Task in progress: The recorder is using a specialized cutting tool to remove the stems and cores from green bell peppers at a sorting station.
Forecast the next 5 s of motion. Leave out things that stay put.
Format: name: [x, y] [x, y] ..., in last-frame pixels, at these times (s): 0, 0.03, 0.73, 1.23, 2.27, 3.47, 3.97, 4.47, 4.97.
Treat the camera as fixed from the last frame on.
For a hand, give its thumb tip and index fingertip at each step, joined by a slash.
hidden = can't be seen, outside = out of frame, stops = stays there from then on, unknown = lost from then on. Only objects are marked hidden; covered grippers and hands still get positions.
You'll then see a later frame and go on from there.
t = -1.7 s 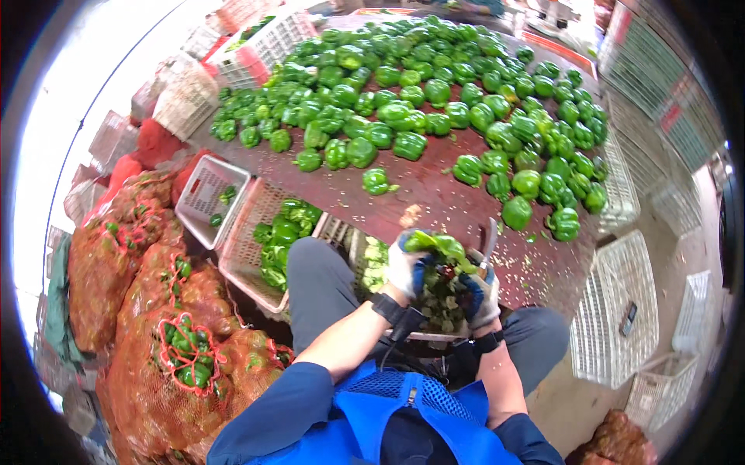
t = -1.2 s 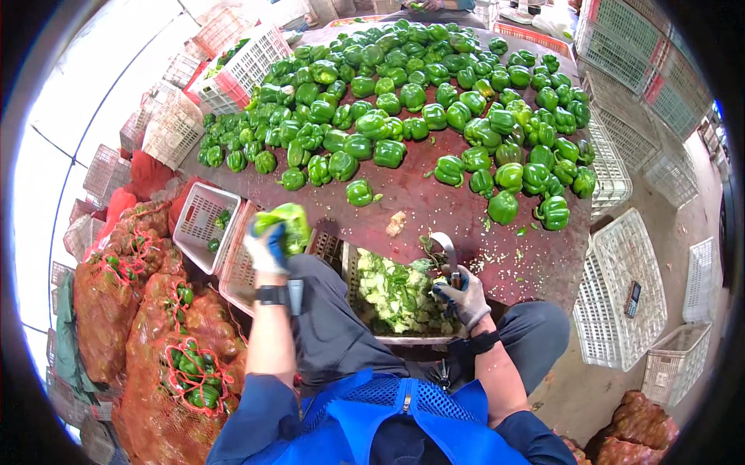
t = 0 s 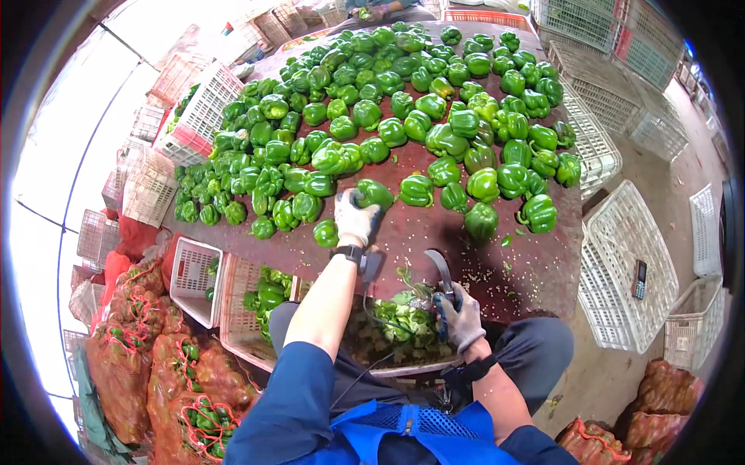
curved pepper knife: [443, 276] [445, 275] [439, 265] [440, 287] [456, 268] [469, 265] [462, 273] [458, 266] [431, 286]
dark green bell pepper: [374, 194] [378, 197] [427, 271] [430, 267] [433, 308] [436, 310] [419, 325] [393, 315] hidden
left hand: [373, 205]/[357, 195] [377, 211]/[362, 199] [423, 283]/[414, 254] [420, 278]/[409, 250] [429, 297]/[426, 274] [438, 326]/[429, 289] [417, 305]/[424, 287] [391, 294]/[388, 278] [277, 257]/[262, 239]
right hand: [436, 300]/[442, 291] [437, 299]/[443, 290] [437, 291]/[447, 269] [434, 297]/[448, 271] [436, 308]/[442, 285] [442, 295]/[443, 284] [435, 318]/[444, 278] [435, 303]/[445, 280] [426, 313]/[435, 301]

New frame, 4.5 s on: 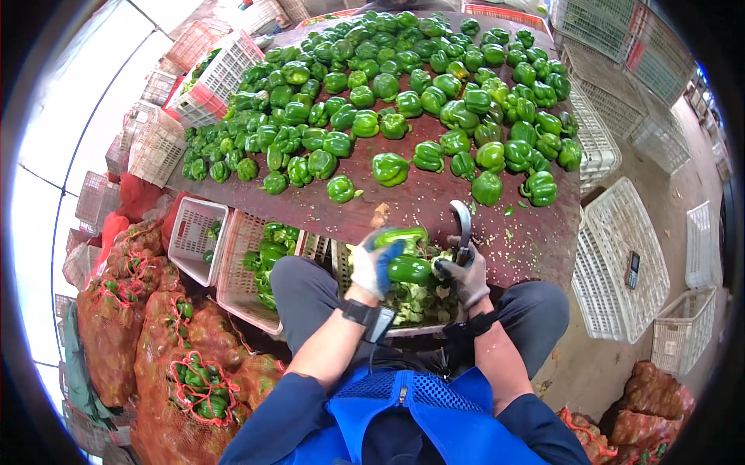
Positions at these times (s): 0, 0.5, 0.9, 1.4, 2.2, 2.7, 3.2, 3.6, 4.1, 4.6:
curved pepper knife: [464, 229] [436, 248] [451, 237] [449, 232] [446, 259] [466, 236] [467, 234] [474, 231] [470, 233] [461, 234]
large light green bell pepper: [390, 169] [390, 169] [394, 165] [432, 230] [446, 229] [452, 248] [446, 260] [447, 259] [450, 256] [445, 262]
left hand: [400, 246]/[398, 232] [289, 208]/[275, 190] [393, 182]/[380, 156] [421, 234]/[411, 223] [439, 238]/[425, 212] [435, 258]/[436, 229] [427, 270]/[434, 241] [418, 266]/[428, 239] [439, 281]/[433, 236] [431, 268]/[429, 241]
right hand: [440, 262]/[450, 242] [431, 273]/[438, 263] [443, 257]/[444, 256] [442, 253]/[447, 244] [440, 273]/[450, 259] [446, 261]/[448, 244] [447, 269]/[443, 257] [453, 265]/[445, 256] [450, 253]/[452, 243] [439, 264]/[449, 248]

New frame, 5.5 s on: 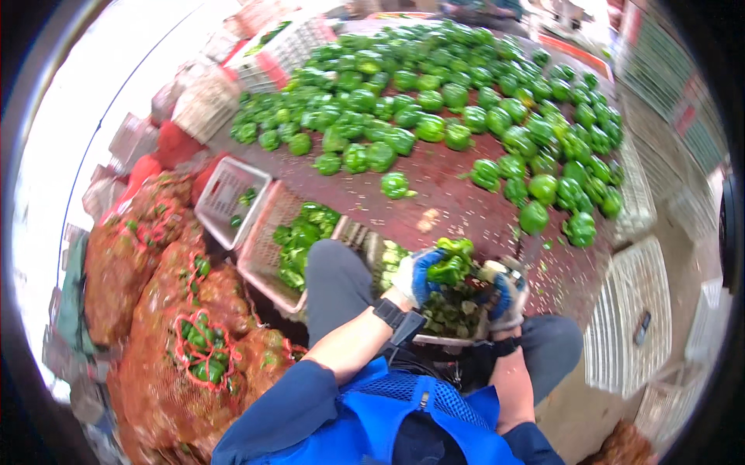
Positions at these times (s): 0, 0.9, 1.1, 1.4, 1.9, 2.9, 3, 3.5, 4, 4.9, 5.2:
curved pepper knife: [517, 258] [478, 267] [479, 261] [476, 256] [470, 270] [501, 257] [501, 257] [501, 253] [488, 259] [499, 255] [498, 253]
small green bell pepper: [395, 185] [395, 185] [397, 184] [448, 238] [459, 254] [475, 276] [473, 277] [469, 281] [467, 273] [463, 288] [465, 272]
left hand: [440, 253]/[454, 251] [377, 180]/[375, 172] [405, 189]/[393, 176] [446, 241]/[438, 230] [457, 256]/[452, 244] [465, 272]/[467, 265] [461, 272]/[467, 266] [453, 278]/[463, 271] [455, 267]/[457, 257] [466, 272]/[473, 270] [466, 273]/[467, 265]
right hand: [497, 275]/[502, 259] [467, 291]/[472, 279] [471, 280]/[472, 273] [474, 272]/[474, 263] [466, 280]/[471, 267] [481, 277]/[481, 266] [481, 279]/[479, 269] [492, 282]/[481, 272] [466, 291]/[472, 262] [470, 285]/[483, 265] [469, 279]/[485, 267]

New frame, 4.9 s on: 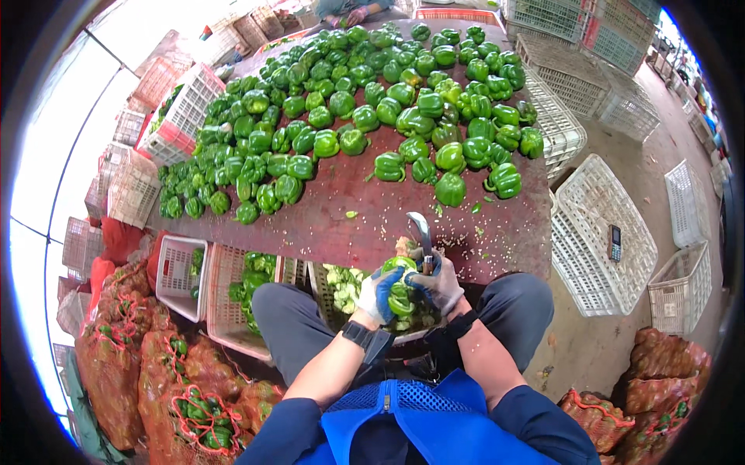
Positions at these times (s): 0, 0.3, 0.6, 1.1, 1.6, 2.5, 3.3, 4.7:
curved pepper knife: [425, 239] [423, 239] [436, 235] [409, 256] [448, 240] [453, 239] [429, 243] [442, 237]
small green bell pepper: [400, 285] [399, 268] [367, 260] hidden hidden hidden hidden hidden
brownish green bell pepper: [447, 115] [447, 115] [447, 115] [447, 115] [433, 124] [408, 141] [403, 239] [412, 259]
large green bell pepper: [414, 122] [414, 122] [414, 122] [414, 122] [396, 131] [365, 146] stops
left hand: [398, 268]/[406, 263] [402, 268]/[401, 260] [377, 256]/[371, 245] [252, 237]/[240, 227] [458, 142]/[456, 117] [409, 152]/[400, 126] [409, 254]/[393, 227] [404, 261]/[408, 255]
right hand: [407, 278]/[414, 255] [404, 274]/[417, 256] [418, 268]/[427, 253] [404, 279]/[411, 267] [433, 262]/[438, 254] [437, 264]/[442, 252] [424, 265]/[432, 247] [429, 262]/[430, 263]

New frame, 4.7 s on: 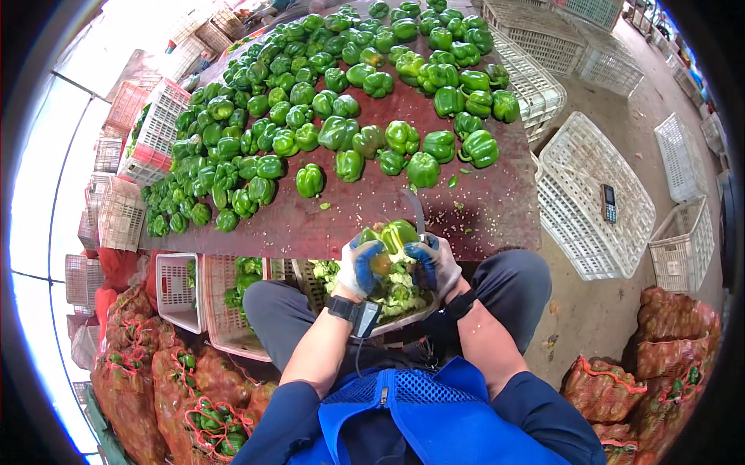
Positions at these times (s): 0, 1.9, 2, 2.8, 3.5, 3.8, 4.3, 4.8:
curved pepper knife: [419, 217] [415, 233] [414, 232] [390, 253] [419, 229] [420, 211] [404, 230] [407, 253]
brownish green bell pepper: [390, 244] [150, 158] [122, 148] hidden hidden hidden hidden hidden
olive green bell pepper: [368, 141] [368, 141] [368, 141] [368, 141] [370, 136] [375, 192] [388, 235] [378, 231]
left hand: [383, 247]/[387, 240] [156, 191]/[170, 176] [126, 179]/[142, 165] [321, 175]/[320, 168] [370, 152]/[359, 124] [373, 213]/[364, 177] [391, 252]/[383, 227] [374, 237]/[364, 220]
right hand: [408, 245]/[410, 245] [411, 256]/[413, 250] [412, 256]/[413, 250] [397, 271]/[404, 265] [411, 247]/[416, 237] [420, 233]/[418, 228] [406, 246]/[410, 238] [408, 272]/[415, 266]

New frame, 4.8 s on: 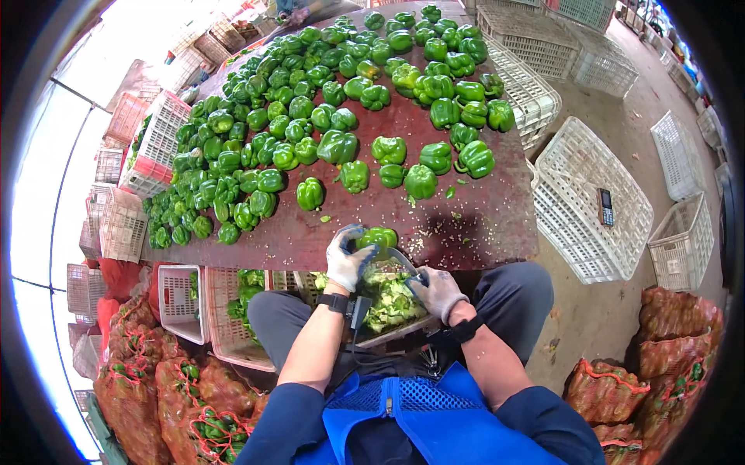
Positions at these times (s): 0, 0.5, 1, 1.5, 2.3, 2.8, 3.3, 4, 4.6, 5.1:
curved pepper knife: [406, 264] [410, 246] [432, 223] [426, 226] [433, 221] [423, 229] [433, 218] [422, 225] [407, 249] [407, 247]
olive green bell pepper: [377, 243] [385, 249] [396, 255] [396, 256] [397, 258] [388, 265] [401, 261] [394, 271] [309, 267] [91, 159]
left hand: [373, 249]/[363, 232] [370, 249]/[368, 237] [389, 255]/[391, 241] [392, 265]/[388, 243] [377, 265]/[376, 248] [400, 278]/[379, 246] [411, 286]/[393, 249] [391, 270]/[389, 248] [297, 257]/[316, 249] [113, 179]/[129, 164]
right hand: [408, 282]/[415, 276] [397, 272]/[403, 254] [413, 257]/[411, 245] [406, 265]/[406, 245] [420, 257]/[413, 248] [406, 268]/[409, 243] [416, 250]/[414, 239] [406, 265]/[412, 238] [402, 276]/[409, 268] [404, 274]/[408, 263]

